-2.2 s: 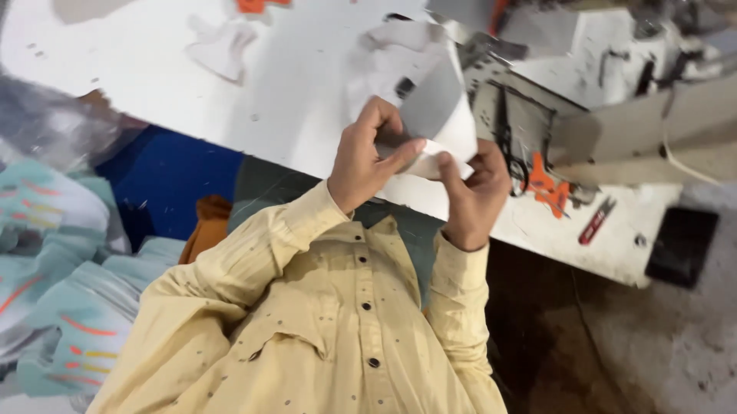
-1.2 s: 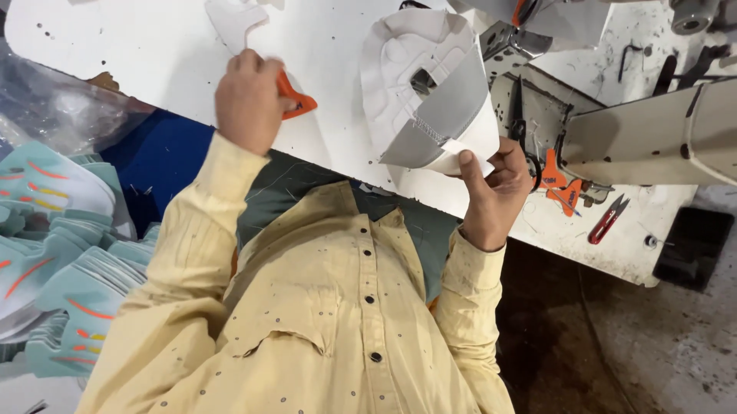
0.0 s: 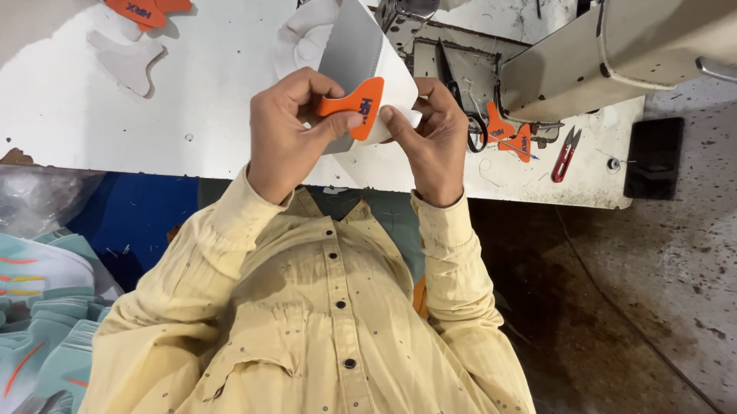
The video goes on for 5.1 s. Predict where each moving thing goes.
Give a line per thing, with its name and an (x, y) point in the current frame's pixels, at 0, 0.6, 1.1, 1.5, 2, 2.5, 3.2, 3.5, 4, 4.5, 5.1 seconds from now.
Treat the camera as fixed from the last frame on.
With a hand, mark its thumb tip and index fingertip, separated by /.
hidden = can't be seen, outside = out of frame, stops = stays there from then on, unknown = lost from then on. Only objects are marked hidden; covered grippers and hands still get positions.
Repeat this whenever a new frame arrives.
grey and white shoe upper: (351, 69) (350, 67) (346, 65) (343, 61) (337, 58) (339, 61) (338, 69) (328, 110) (395, 163) (389, 31) (383, 25)
orange HRX heel patch: (359, 107) (359, 99) (353, 95) (370, 99) (341, 102) (346, 105) (346, 115) (327, 149) (374, 169) (375, 16) outside
left hand: (360, 114)/(342, 104) (364, 109)/(343, 97) (361, 103)/(338, 93) (328, 104)/(340, 76) (345, 105)/(328, 87) (357, 110)/(337, 86) (348, 121)/(336, 107) (335, 155)/(333, 116) (371, 186)/(366, 137) (370, 42)/outside (372, 21)/outside
right hand: (384, 109)/(393, 89) (381, 108)/(391, 88) (374, 106)/(386, 90) (391, 103)/(401, 80) (372, 110)/(387, 86) (373, 112)/(386, 94) (364, 126)/(377, 106) (413, 145)/(422, 119) (432, 213)/(386, 151) (415, 68)/(390, 5) (434, 61)/outside

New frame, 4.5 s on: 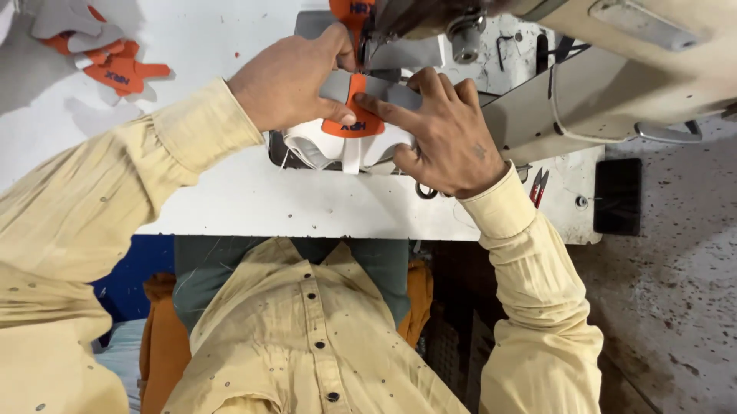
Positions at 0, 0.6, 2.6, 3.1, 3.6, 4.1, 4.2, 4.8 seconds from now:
grey and white shoe upper: (368, 115) (363, 107) (346, 89) (344, 88) (341, 87) (357, 98) stops
orange HRX heel patch: (355, 114) (356, 96) (357, 45) (346, 52) (344, 51) (348, 85) (348, 85) (348, 74)
black scissors: (426, 187) (426, 187) (426, 187) (426, 187) (426, 187) (426, 187) (426, 187) (427, 164)
left hand: (352, 121)/(343, 56) (353, 102)/(348, 37) (349, 31)/(363, 1) (333, 57)/(328, 16) (334, 54)/(328, 19) (347, 104)/(322, 85) (348, 100)/(324, 86) (343, 89)/(326, 78)
right hand: (393, 147)/(368, 97) (410, 138)/(374, 83) (404, 102)/(395, 75) (413, 89)/(399, 74) (373, 112)/(389, 67) (416, 44)/(420, 48) (415, 46)/(413, 40) (429, 181)/(445, 155)

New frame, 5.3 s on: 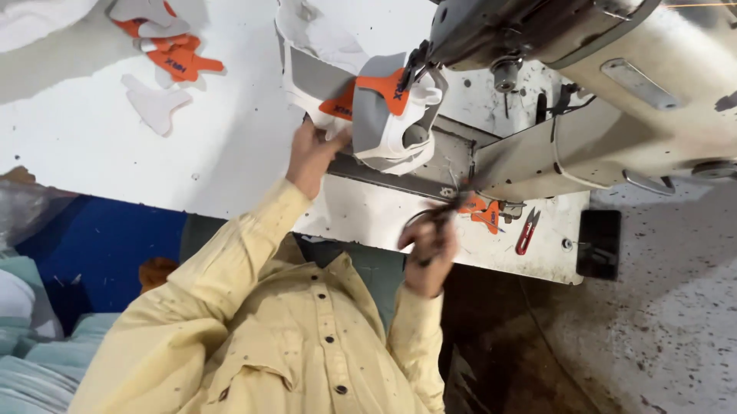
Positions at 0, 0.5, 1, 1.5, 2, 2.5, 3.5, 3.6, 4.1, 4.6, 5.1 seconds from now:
grey and white shoe upper: (394, 115) (394, 115) (394, 115) (393, 108) (391, 99) (395, 90) (387, 95) (396, 89) (404, 98) (404, 100) (400, 96)
orange HRX heel patch: (388, 89) (388, 89) (388, 89) (383, 77) (390, 70) (392, 45) (383, 49) (382, 54) (385, 91) (395, 95) (393, 88)
shoe upper with orange patch: (319, 69) (308, 55) (307, 57) hidden hidden hidden hidden hidden hidden hidden hidden
black scissors: (441, 216) (345, 139) (345, 141) (336, 174) stops
left hand: (347, 135)/(341, 119) (303, 92)/(279, 100) (295, 91)/(280, 98) (354, 68)/(362, 77) (390, 82)/(384, 55) (395, 60)/(382, 45) (354, 45)/(357, 28) (343, 57)/(343, 55) (364, 134)/(377, 102) (391, 144)/(393, 102) (390, 137)/(395, 90)
right hand: (446, 225)/(426, 206) (322, 162)/(340, 155) (325, 161)/(334, 161) (348, 198)/(348, 172) (387, 151)/(392, 124) (415, 132)/(412, 97) (419, 129)/(415, 94) (414, 128)/(438, 86) (424, 122)/(415, 101) (434, 99)/(425, 86) (436, 96)/(425, 75)

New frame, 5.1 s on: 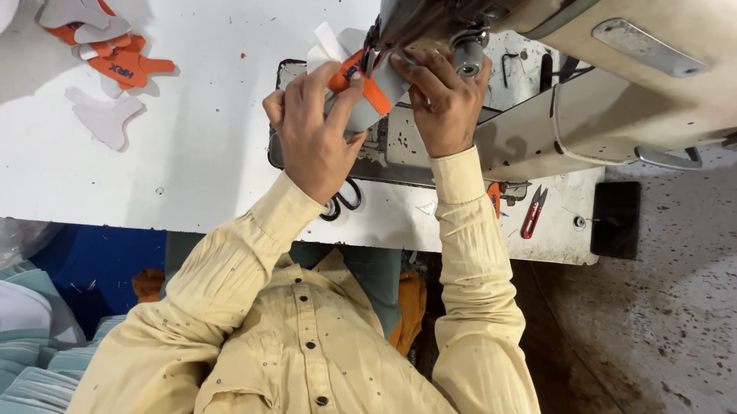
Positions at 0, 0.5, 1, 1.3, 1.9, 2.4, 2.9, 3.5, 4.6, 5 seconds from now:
grey and white shoe upper: (368, 86) (371, 59) (385, 53) (369, 48) stops
orange HRX heel patch: (358, 79) (361, 45) (359, 22) (371, 40) stops
left hand: (365, 133)/(359, 82) (335, 72)/(348, 45) (340, 56)/(350, 38) (293, 121)/(287, 82) (263, 209)/(265, 176) (266, 216)/(263, 184) (261, 216)/(259, 187) (264, 208)/(262, 180) (220, 203)/(214, 185) outside
right hand: (414, 80)/(396, 58) (413, 90)/(401, 64) (566, 161)/(617, 152) (575, 181)/(629, 148) (580, 169)/(600, 150) (583, 168)/(606, 152) (576, 175)/(599, 162) (596, 147)/(598, 152) (570, 195)/(626, 178) (393, 218)/(378, 211)

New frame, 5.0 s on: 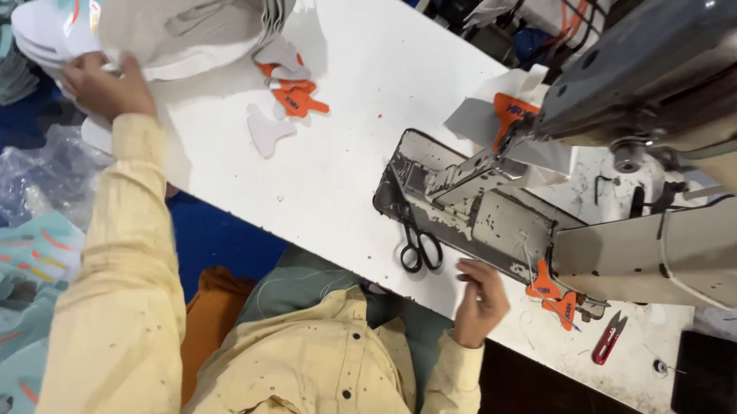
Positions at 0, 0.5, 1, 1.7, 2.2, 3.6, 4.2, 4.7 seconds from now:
grey and white shoe upper: (184, 32) (387, 188) (448, 188) (441, 178) (437, 179) (425, 182) (436, 185) (452, 183)
orange HRX heel patch: (268, 130) (268, 130) (268, 130) (268, 130) (268, 130) (272, 129) (296, 162) (436, 218)
left hand: (127, 64)/(99, 53) (300, 141)/(292, 120) (460, 225)/(456, 189) (441, 223)/(431, 216) (442, 219)/(420, 214) (278, 143)/(248, 119) (302, 163)/(297, 161) (429, 224)/(419, 186)
right hand: (475, 280)/(465, 267) (457, 267)/(447, 239) (469, 269)/(487, 232) (479, 238)/(472, 220) (482, 241)/(468, 224) (464, 231)/(467, 222) (468, 227)/(469, 223) (469, 226)/(471, 217)

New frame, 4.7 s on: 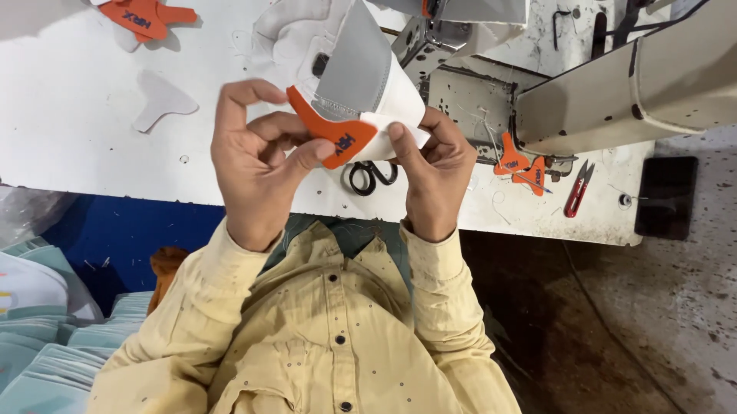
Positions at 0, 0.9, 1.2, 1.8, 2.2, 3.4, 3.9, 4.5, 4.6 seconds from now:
grey and white shoe upper: (351, 75) (335, 76) (333, 76) (330, 70) (312, 70) (441, 120) (426, 70) (430, 43) (428, 46)
orange HRX heel patch: (336, 133) (352, 122) (350, 123) (349, 125) (326, 128) (437, 94) (426, 37) (429, 13) (431, 14)
left hand: (329, 144)/(300, 93) (342, 126)/(340, 119) (342, 126)/(340, 115) (350, 131)/(332, 119) (346, 139)/(304, 93) (422, 128)/(422, 64) (404, 74)/outside (407, 44)/outside (396, 47)/outside
right hand: (395, 126)/(397, 114) (391, 129)/(393, 116) (389, 129)/(392, 116) (379, 130)/(393, 113) (372, 136)/(386, 121) (464, 182)/(440, 116) (458, 115)/(423, 43) (467, 99)/(442, 32) (472, 96)/(459, 30)

